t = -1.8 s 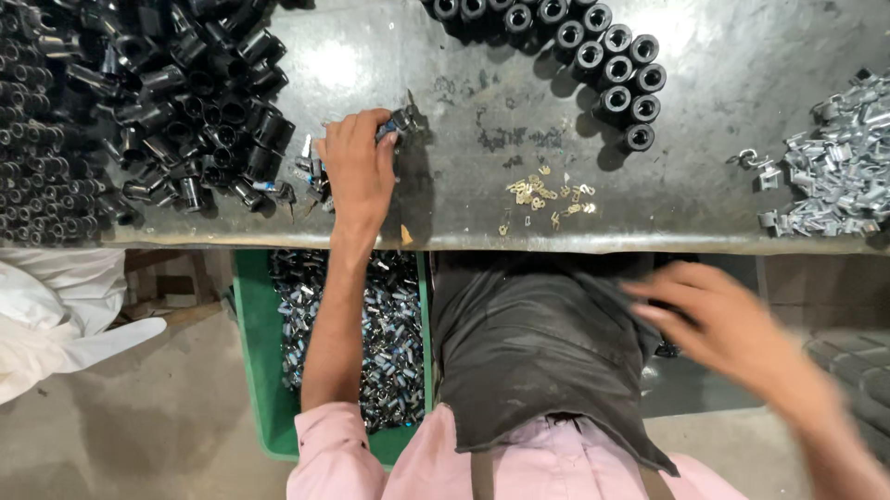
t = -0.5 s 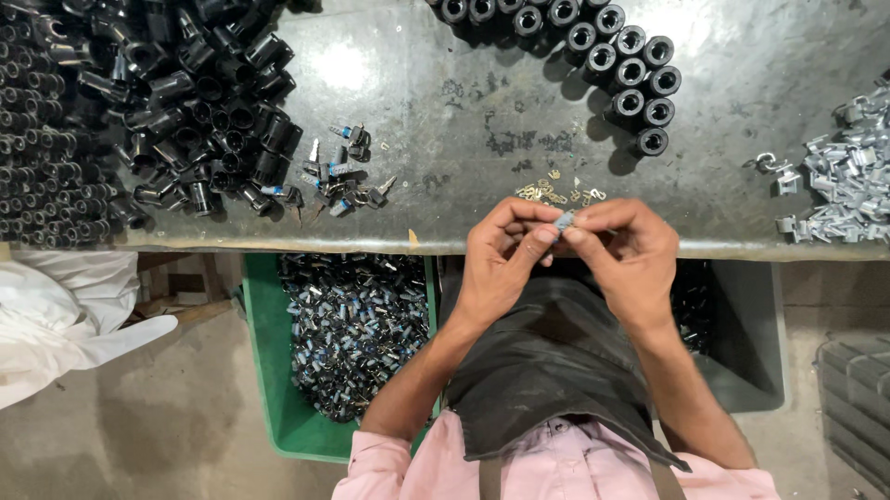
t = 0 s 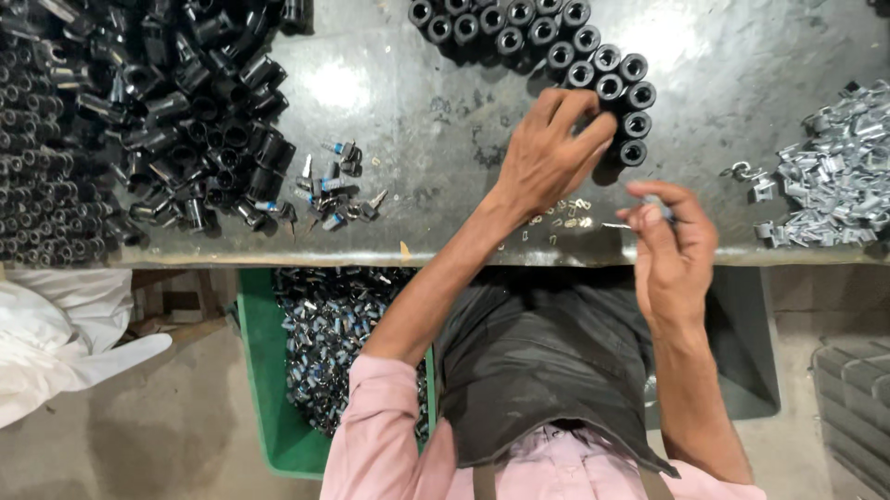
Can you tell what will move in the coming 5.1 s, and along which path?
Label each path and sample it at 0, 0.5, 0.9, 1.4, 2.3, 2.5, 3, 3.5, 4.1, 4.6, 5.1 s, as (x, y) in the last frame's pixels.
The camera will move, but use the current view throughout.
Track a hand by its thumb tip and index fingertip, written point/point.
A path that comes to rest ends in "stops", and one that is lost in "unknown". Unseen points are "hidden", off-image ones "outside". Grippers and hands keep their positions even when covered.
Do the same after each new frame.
lock cylinder with keys: (654, 210) (554, 223) hidden hidden hidden hidden hidden hidden hidden hidden hidden
black cylindrical lock housing: (606, 121) (535, 224) hidden hidden hidden hidden hidden hidden hidden hidden hidden
lock cylinder with keys: hidden hidden hidden hidden (541, 227) (560, 227) (726, 225) (577, 219) (614, 270) (718, 316) hidden
black cylindrical lock housing: (633, 153) (633, 153) (633, 153) (633, 153) (633, 153) (633, 153) (627, 154) (562, 221) (592, 274) hidden hidden
left hand: (601, 143)/(605, 121) (538, 232)/(563, 205) (527, 235)/(535, 215) (353, 146)/(330, 153) (523, 228)/(539, 222) (544, 236)/(554, 224) (637, 179)/(636, 157) (561, 234)/(587, 205) (576, 255)/(580, 241) (521, 293)/(515, 266) (327, 192)/(318, 176)
right hand: (652, 206)/(642, 189) (569, 239)/(567, 221) (547, 248)/(530, 237) (641, 319)/(635, 275) (557, 226)/(567, 216) (574, 234)/(591, 221) (742, 223)/(710, 215) (588, 232)/(595, 209) (600, 270)/(608, 258) (730, 322)/(728, 286) (370, 182)/(364, 161)

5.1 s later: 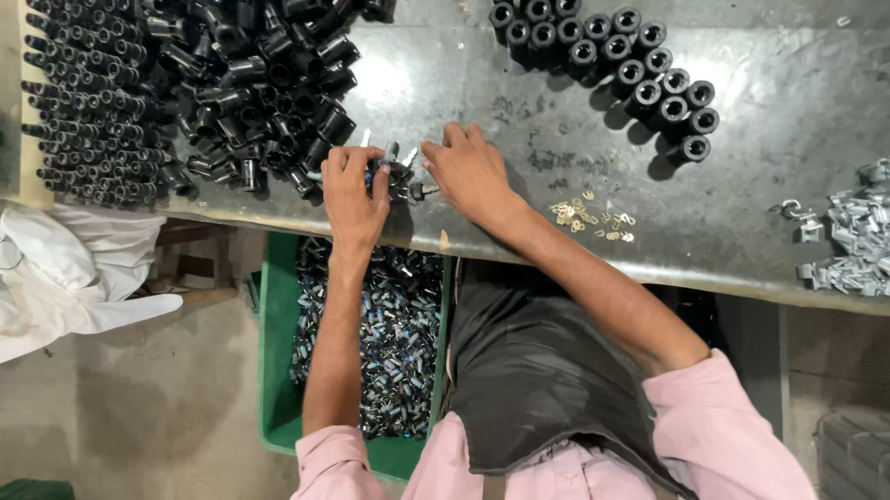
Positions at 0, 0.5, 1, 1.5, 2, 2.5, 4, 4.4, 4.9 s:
lock cylinder with keys: (381, 167) (438, 169) (568, 208) (646, 223) (691, 206) (612, 221) hidden hidden hidden
black cylindrical lock housing: (694, 149) (694, 149) (694, 149) (694, 149) (652, 192) hidden hidden hidden hidden
lock cylinder with keys: hidden hidden hidden hidden hidden hidden (482, 206) (491, 198) (519, 194)
lock cylinder with keys: hidden hidden (439, 156) (439, 156) (439, 156) (439, 156) (468, 174) (457, 163) (495, 174)
left hand: (383, 170)/(379, 153) (460, 164)/(444, 145) (552, 215)/(564, 202) (627, 217)/(626, 214) (651, 205)/(663, 175) (590, 225)/(614, 202) (457, 167)/(473, 162) (442, 161)/(463, 153) (499, 177)/(496, 169)
right hand: (426, 167)/(423, 146) (507, 266)/(499, 251) (581, 213)/(594, 205) (657, 223)/(642, 212) (702, 222)/(691, 194) (610, 237)/(623, 222) (541, 240)/(544, 231) (495, 230)/(500, 218) (526, 209)/(528, 199)

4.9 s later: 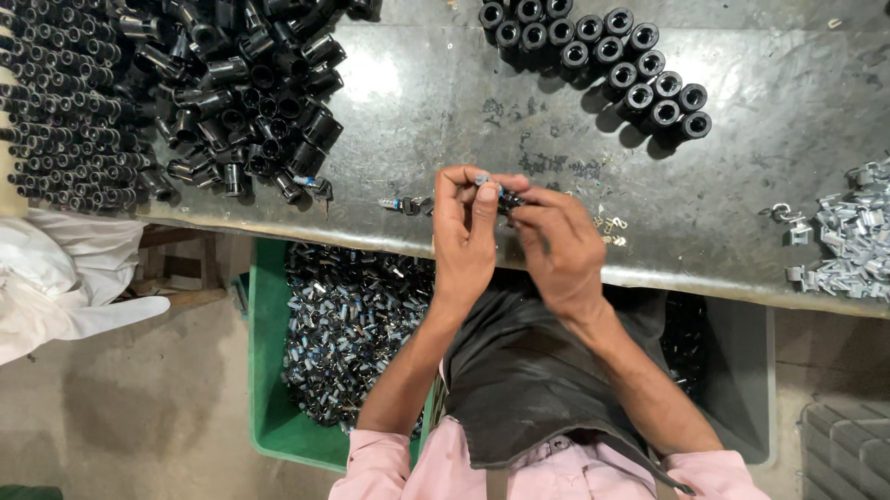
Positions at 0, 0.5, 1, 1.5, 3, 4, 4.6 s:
lock cylinder with keys: (512, 204) (505, 218) (513, 223) (530, 212) (595, 230) hidden hidden
lock cylinder with keys: (487, 185) (481, 174) (414, 128) (414, 128) (414, 128) (414, 130) (462, 193)
left hand: (492, 187)/(488, 179) (500, 176)/(477, 169) (516, 225)/(522, 204) (520, 221)/(528, 204) (567, 222)/(582, 196) (414, 139)/(402, 125) (442, 179)/(460, 176)
right hand: (518, 218)/(521, 209) (524, 231)/(516, 223) (548, 221)/(551, 216) (541, 217)/(556, 214) (571, 230)/(592, 218) (558, 209)/(561, 187) (507, 254)/(532, 206)

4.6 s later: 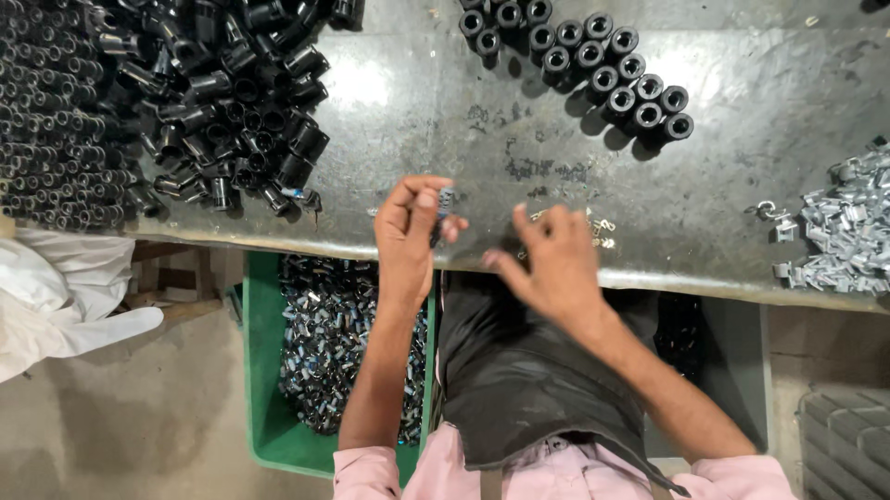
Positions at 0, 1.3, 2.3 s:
black cylindrical lock housing: (487, 43) (487, 43) (540, 217)
lock cylinder with keys: (444, 204) (542, 221) (558, 212)
left hand: (427, 187)/(445, 183) (529, 236)/(537, 213) (527, 228)/(556, 195)
right hand: (497, 258)/(520, 209) (558, 233)/(574, 222) (558, 237)/(560, 211)

